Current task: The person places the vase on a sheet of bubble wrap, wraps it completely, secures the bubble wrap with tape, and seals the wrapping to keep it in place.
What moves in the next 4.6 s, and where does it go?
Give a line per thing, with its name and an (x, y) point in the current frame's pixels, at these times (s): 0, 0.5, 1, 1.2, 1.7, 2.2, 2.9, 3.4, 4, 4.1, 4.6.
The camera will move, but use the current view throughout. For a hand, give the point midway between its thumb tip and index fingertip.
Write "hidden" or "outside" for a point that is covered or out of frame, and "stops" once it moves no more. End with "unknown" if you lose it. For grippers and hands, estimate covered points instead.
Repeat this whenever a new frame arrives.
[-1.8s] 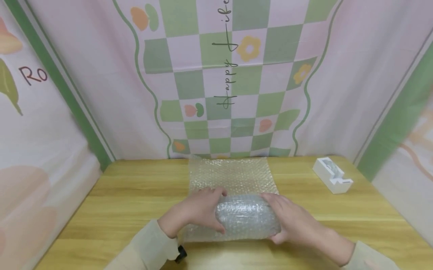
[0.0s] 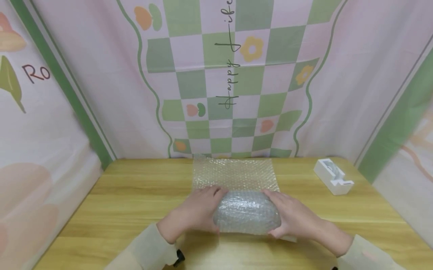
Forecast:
right hand: (274, 210) (273, 213) (273, 214) (272, 214) (271, 213) (272, 211) (269, 218) stops

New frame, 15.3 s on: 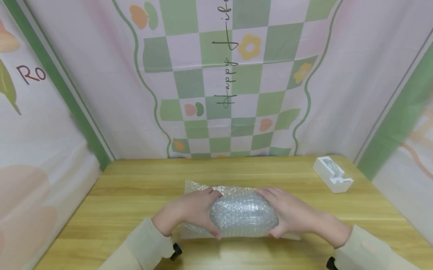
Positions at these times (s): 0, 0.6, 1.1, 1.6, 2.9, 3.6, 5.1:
right hand: (270, 212) (270, 212) (270, 213) (269, 209) (266, 203) (263, 209) (261, 208)

